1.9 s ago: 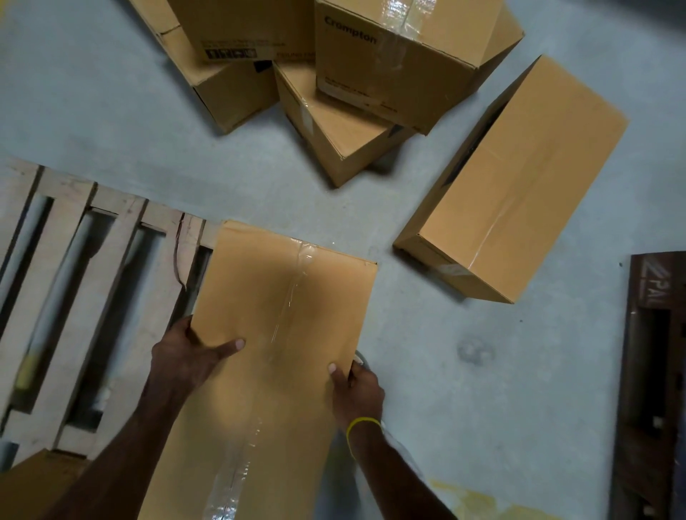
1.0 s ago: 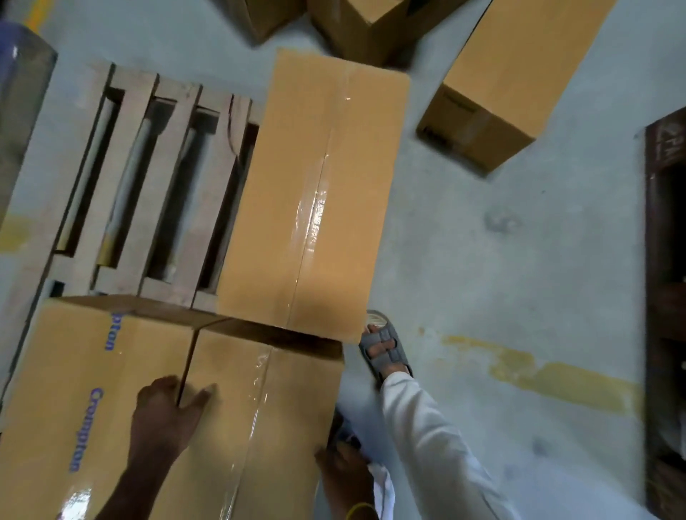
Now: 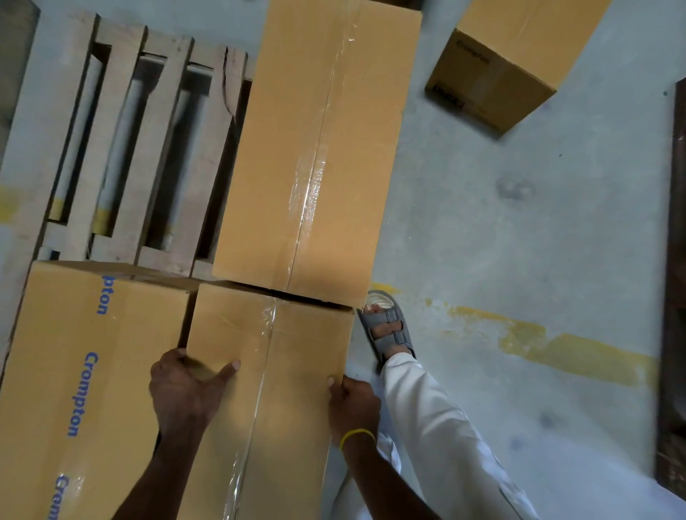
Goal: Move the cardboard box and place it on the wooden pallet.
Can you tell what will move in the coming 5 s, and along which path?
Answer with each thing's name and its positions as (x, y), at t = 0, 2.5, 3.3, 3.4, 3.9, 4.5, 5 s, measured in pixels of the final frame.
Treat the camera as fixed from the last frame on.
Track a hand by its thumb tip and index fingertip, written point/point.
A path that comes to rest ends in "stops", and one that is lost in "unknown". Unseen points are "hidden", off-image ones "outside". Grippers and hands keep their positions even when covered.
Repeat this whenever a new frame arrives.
plain cardboard box with clear tape: (263, 402) (254, 429) stops
cardboard box with blue Crompton tape: (86, 395) (71, 440) (80, 425) (83, 424) (76, 425) stops
left hand: (237, 368)/(184, 356) outside outside outside stops
right hand: (333, 378)/(334, 388) (170, 304)/(189, 301) (197, 312)/(194, 285) (208, 312)/(190, 282) stops

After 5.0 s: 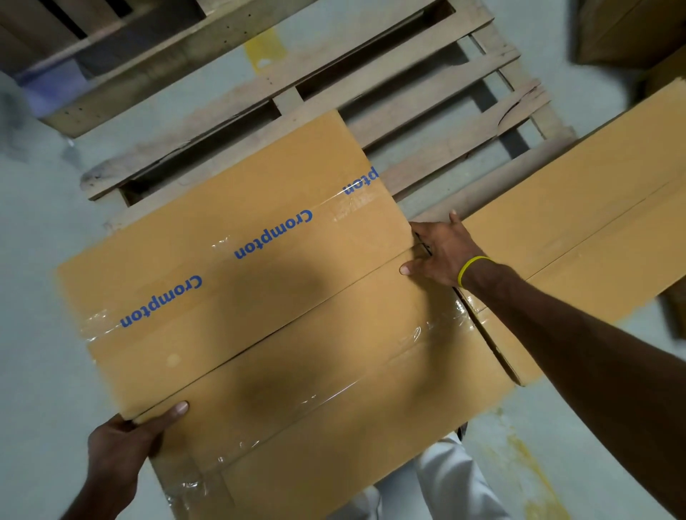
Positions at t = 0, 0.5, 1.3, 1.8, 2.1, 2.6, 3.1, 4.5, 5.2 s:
left hand: (189, 408)/(168, 400) (183, 409)/(158, 400) (318, 377)/(288, 321) (343, 368)/(304, 313) (351, 368)/(305, 309) (586, 388)/(513, 311) unknown
right hand: (399, 266)/(399, 232) (415, 273)/(436, 234) (428, 376)/(431, 338) (431, 408)/(441, 366) (453, 420)/(460, 375) outside unknown

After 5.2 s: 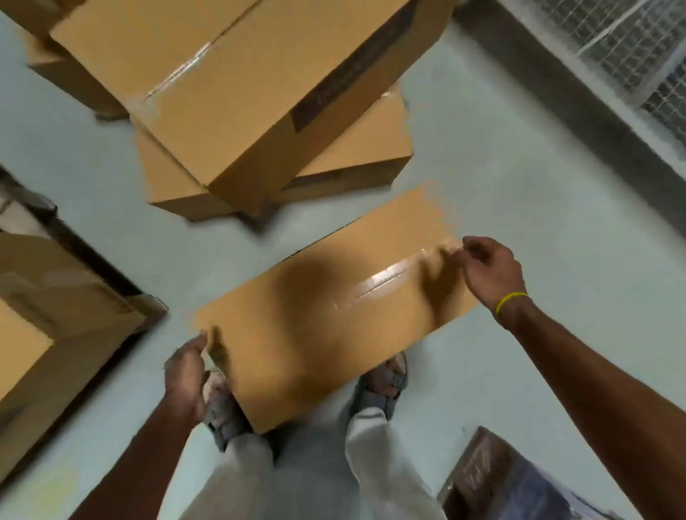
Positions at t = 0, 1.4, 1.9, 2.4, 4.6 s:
Crompton ceiling fan carton: (338, 306) (301, 490) hidden hidden outside
left hand: (204, 340)/(213, 336) outside unknown
right hand: (454, 253)/(459, 243) outside unknown

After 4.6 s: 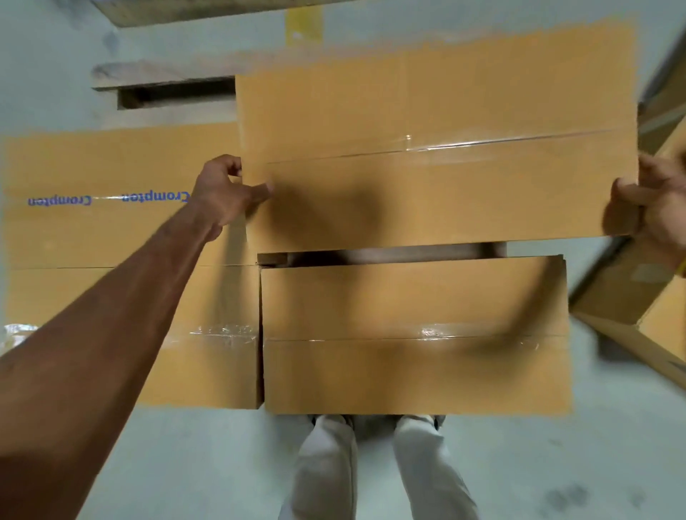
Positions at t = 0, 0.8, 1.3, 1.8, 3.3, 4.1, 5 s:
Crompton ceiling fan carton: (439, 145) (409, 180) (406, 184) (406, 187) (379, 179) stops
left hand: (274, 188)/(257, 177) (288, 208)/(265, 200) (293, 209)/(256, 195) (287, 207)/(250, 182) (391, 210)/(370, 178) unknown
right hand: outside (560, 215)/(562, 191) (553, 216)/(556, 192) (553, 217)/(553, 201) (634, 226)/(611, 229) unknown

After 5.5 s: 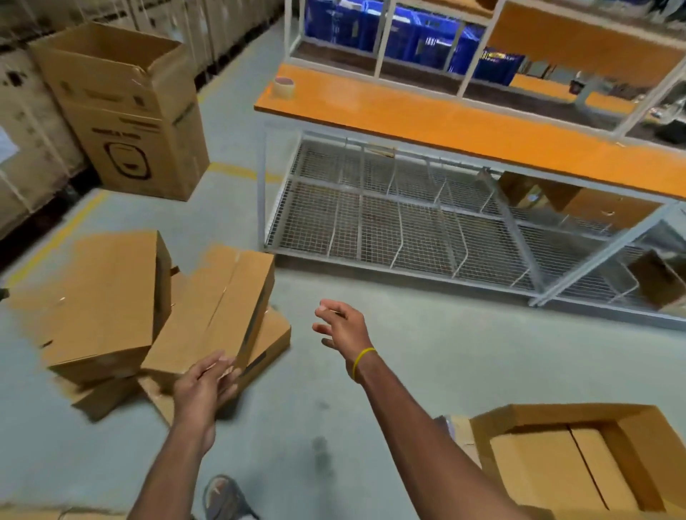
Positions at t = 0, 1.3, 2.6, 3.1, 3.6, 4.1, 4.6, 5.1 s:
Crompton ceiling fan carton: (212, 313) (212, 313) (230, 324) (184, 345) (76, 394) outside outside outside
left hand: (227, 360)/(225, 352) (168, 340)/(168, 344) (169, 376)/(172, 387) (55, 462)/(77, 456) outside outside unknown
right hand: (320, 311)/(317, 306) (246, 233)/(246, 235) (249, 253)/(257, 253) (201, 256)/(215, 260) (120, 250)/(130, 253) (8, 257)/(21, 260) outside outside

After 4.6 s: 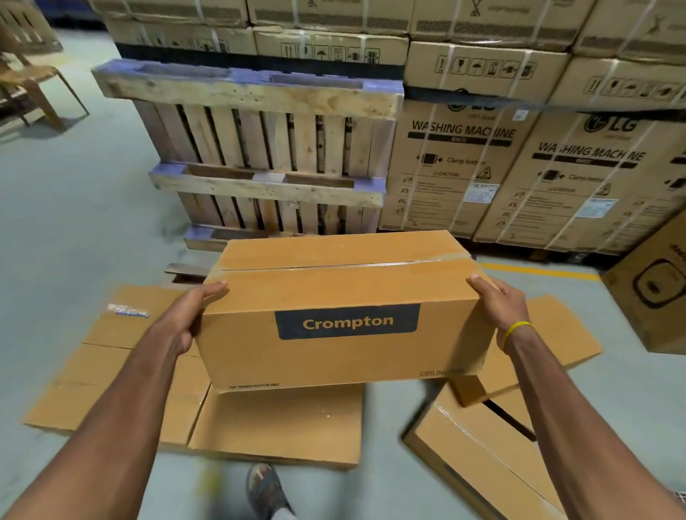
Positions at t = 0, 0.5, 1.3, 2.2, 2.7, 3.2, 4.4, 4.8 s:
Crompton ceiling fan carton: (345, 311) (299, 250) (311, 211) (312, 272) (310, 280) stops
left hand: (232, 283)/(235, 290) (216, 234)/(206, 231) (255, 210)/(241, 201) (259, 293)/(254, 284) (262, 300)/(247, 291) (259, 302)/(249, 288) (266, 298)/(249, 298) (264, 301)/(249, 297)
right hand: (473, 271)/(480, 277) (397, 222)/(416, 234) (380, 217)/(381, 214) (360, 292)/(362, 283) (358, 302)/(361, 292) (355, 304)/(361, 292) (352, 304)/(357, 306) (352, 303)/(358, 307)

